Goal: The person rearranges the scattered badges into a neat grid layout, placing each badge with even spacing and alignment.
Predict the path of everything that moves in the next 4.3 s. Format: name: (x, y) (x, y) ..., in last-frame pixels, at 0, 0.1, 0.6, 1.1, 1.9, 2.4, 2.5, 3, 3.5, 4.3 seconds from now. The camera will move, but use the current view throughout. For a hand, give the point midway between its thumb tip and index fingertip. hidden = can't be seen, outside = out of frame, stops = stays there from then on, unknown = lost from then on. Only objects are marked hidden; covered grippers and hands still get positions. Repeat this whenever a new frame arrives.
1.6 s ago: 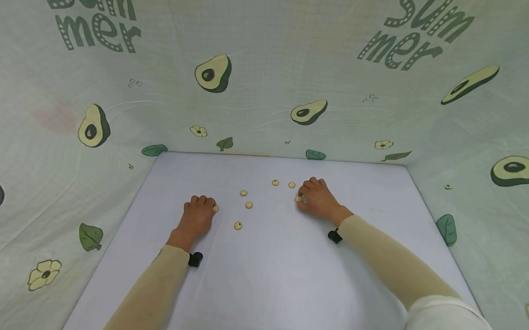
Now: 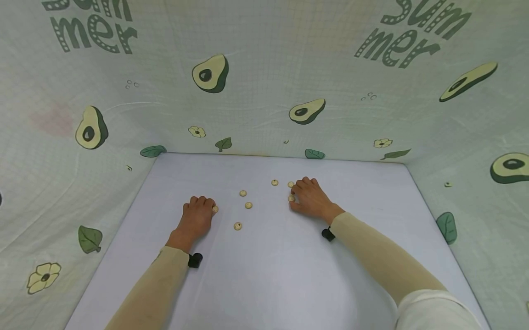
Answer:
round cream badge: (248, 205) (248, 205) (248, 205) (248, 205) (248, 207) (250, 207) (250, 207) (250, 208) (255, 204) (272, 196)
right hand: (295, 200) (295, 200) (290, 195) (261, 201) (249, 208) (251, 208) (251, 208) (252, 209) (258, 205) (275, 198)

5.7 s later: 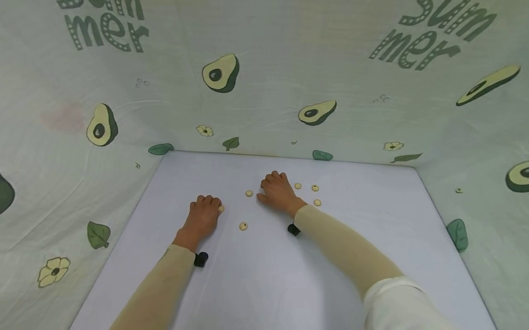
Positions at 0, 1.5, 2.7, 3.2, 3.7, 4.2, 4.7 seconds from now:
round cream badge: (249, 193) (249, 196) (251, 197) (269, 200) (294, 206) (317, 216) (320, 219)
right hand: (261, 192) (250, 196) (254, 198) (273, 201) (298, 208) (321, 218) (324, 222)

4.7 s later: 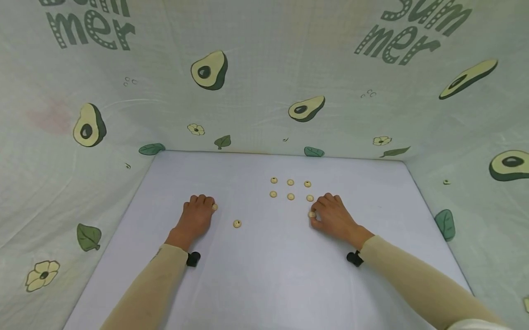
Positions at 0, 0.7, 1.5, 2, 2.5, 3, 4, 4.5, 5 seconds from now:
round cream badge with dark mark: (236, 224) (236, 224) (236, 224) (236, 224) (236, 223) (237, 222) (244, 216) (271, 210) (299, 210)
right hand: (316, 217) (315, 217) (306, 211) (254, 214) (237, 225) (239, 224) (248, 218) (273, 212) (303, 213)

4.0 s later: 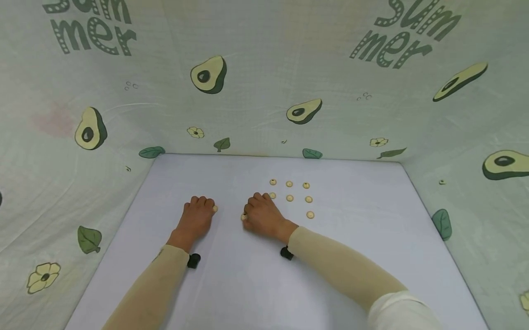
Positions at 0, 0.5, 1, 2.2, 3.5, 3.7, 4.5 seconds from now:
round cream badge with dark mark: (244, 217) (270, 211) (297, 211) (292, 212) stops
round cream badge: (215, 208) (215, 208) (214, 208) (215, 207) (265, 209) (268, 208) (271, 209)
left hand: (211, 211) (211, 210) (211, 210) (211, 211) (262, 211) (266, 211) (270, 212)
right hand: (247, 219) (272, 213) (301, 213) (294, 214) stops

